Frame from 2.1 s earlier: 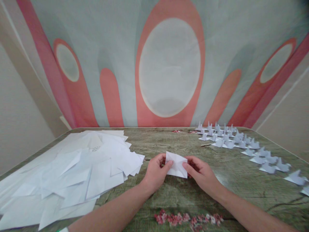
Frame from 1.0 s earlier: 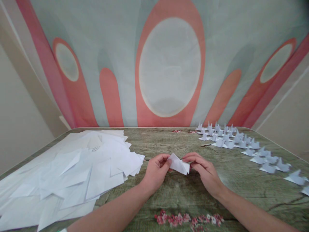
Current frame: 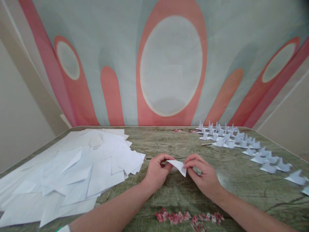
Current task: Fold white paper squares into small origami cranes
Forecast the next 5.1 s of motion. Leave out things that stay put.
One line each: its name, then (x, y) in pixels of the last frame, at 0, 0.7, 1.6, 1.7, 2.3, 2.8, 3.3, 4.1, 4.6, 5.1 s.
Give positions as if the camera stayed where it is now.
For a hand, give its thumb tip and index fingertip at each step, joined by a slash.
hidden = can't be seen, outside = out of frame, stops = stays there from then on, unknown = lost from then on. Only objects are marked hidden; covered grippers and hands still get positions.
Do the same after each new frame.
folded white origami paper: (179, 166) (174, 166) (175, 168) (175, 168) (178, 172) (178, 172) (176, 171) (179, 173) (178, 171) (179, 170)
left hand: (173, 165)/(175, 162) (173, 165)/(171, 162) (176, 168)/(177, 165) (177, 168)/(178, 165) (182, 170)/(185, 166) (180, 169)/(180, 166) (181, 170)/(182, 169) (178, 173)/(179, 169) (178, 169)/(180, 167) (179, 168)/(182, 167)
right hand: (189, 168)/(185, 170) (186, 163)/(183, 167) (183, 168)/(180, 163) (183, 168)/(180, 162) (183, 166)/(183, 166) (184, 168)/(182, 170) (184, 171)/(184, 175) (185, 171)/(187, 181) (185, 169)/(188, 179) (185, 167)/(187, 177)

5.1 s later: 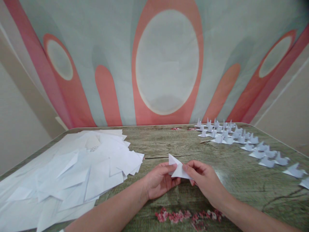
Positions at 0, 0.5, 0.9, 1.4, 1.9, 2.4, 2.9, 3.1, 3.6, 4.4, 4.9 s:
folded white origami paper: (178, 169) (178, 170) (179, 173) (177, 172) (178, 168) (179, 161) (178, 162) (178, 162) (176, 163) (182, 167) (184, 167)
left hand: (178, 167)/(181, 166) (181, 169)/(183, 169) (181, 172)/(183, 172) (181, 171)/(183, 173) (179, 167)/(182, 166) (178, 167)/(176, 165) (175, 165)/(171, 160) (174, 164)/(170, 154) (173, 162)/(171, 150) (177, 165)/(181, 160) (183, 176)/(186, 162)
right hand: (184, 165)/(187, 176) (183, 169)/(186, 177) (183, 171)/(186, 179) (184, 174)/(186, 179) (185, 170)/(188, 176) (187, 164)/(189, 169) (186, 166)/(188, 171) (187, 166)/(188, 171) (186, 168)/(187, 172) (187, 161)/(185, 163) (190, 157)/(187, 155)

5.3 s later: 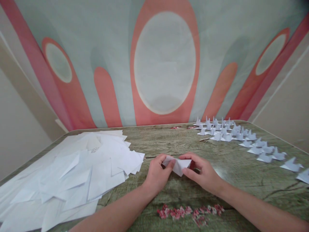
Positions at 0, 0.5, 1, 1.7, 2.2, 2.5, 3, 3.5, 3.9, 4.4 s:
folded white origami paper: (177, 166) (181, 165) (181, 162) (177, 157) (179, 162) (180, 164) (178, 163) (175, 159) (174, 158) (176, 157)
left hand: (173, 162)/(174, 164) (175, 162)/(176, 161) (181, 170)/(182, 162) (177, 162)/(166, 148) (176, 160)/(168, 151) (176, 161)/(169, 152) (178, 165)/(172, 149) (173, 157)/(174, 152) (172, 156)/(173, 153) (180, 163)/(176, 152)
right hand: (183, 170)/(180, 161) (184, 161)/(183, 167) (183, 162)/(184, 170) (184, 160)/(184, 165) (182, 163)/(182, 169) (187, 156)/(184, 160) (185, 164)/(182, 163) (183, 171)/(179, 160) (182, 172)/(177, 160) (185, 160)/(186, 166)

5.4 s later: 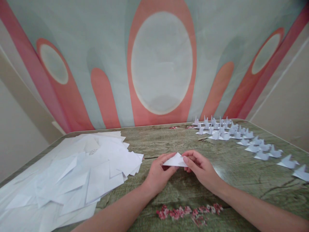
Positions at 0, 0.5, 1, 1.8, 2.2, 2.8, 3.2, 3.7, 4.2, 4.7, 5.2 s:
folded white origami paper: (176, 160) (177, 159) (174, 158) (176, 157) (176, 159) (176, 154) (178, 160) (177, 163) (180, 164) stops
left hand: (177, 167)/(178, 155) (178, 164)/(183, 165) (172, 156)/(166, 147) (173, 161)/(176, 154) (172, 161)/(175, 156) (170, 159)/(170, 153) (175, 169)/(176, 168) (171, 163)/(173, 162) (178, 174)/(181, 172) (173, 171)/(177, 170) (175, 170)/(172, 160)
right hand: (185, 158)/(183, 159) (184, 161)/(184, 160) (182, 163)/(186, 167) (186, 156)/(186, 160) (185, 156)/(185, 160) (185, 156)/(184, 159) (185, 165)/(181, 167) (183, 161)/(181, 160) (182, 162)/(180, 160) (181, 169)/(181, 165) (181, 173)/(185, 167)

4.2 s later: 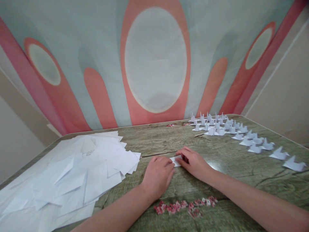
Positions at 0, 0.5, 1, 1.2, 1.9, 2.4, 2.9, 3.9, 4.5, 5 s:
folded white origami paper: (176, 161) (176, 162) (176, 162) (177, 161) (176, 158) (175, 162) (176, 168) (174, 160) stops
left hand: (174, 171)/(177, 168) (169, 168)/(174, 167) (171, 167)/(169, 157) (171, 166)/(169, 156) (174, 163)/(172, 165) (173, 162)/(170, 156) (172, 165)/(173, 156) (165, 156)/(164, 151) (171, 161)/(174, 158) (172, 160)/(176, 158)
right hand: (179, 159)/(176, 157) (178, 166)/(177, 161) (178, 169)/(181, 164) (178, 165)/(184, 168) (179, 158)/(177, 167) (178, 159)/(175, 154) (177, 162)/(177, 155) (180, 153)/(180, 162) (179, 155)/(177, 163) (179, 155)/(174, 154)

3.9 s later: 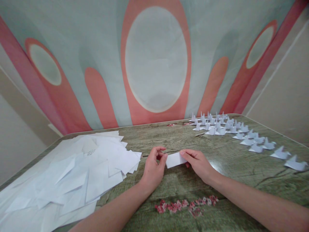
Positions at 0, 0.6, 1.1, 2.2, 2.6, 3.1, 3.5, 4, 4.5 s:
left hand: (166, 155)/(165, 150) (172, 160)/(174, 157) (172, 160)/(176, 158) (169, 156)/(173, 153) (169, 156)/(173, 153) (170, 157)/(174, 154) (170, 155)/(173, 153) (173, 159)/(175, 155) (174, 159)/(177, 155)
right hand: (181, 153)/(181, 161) (180, 154)/(178, 162) (180, 154)/(175, 153) (179, 160)/(178, 153) (178, 161)/(178, 153) (178, 160)/(177, 154) (180, 158)/(176, 157) stops

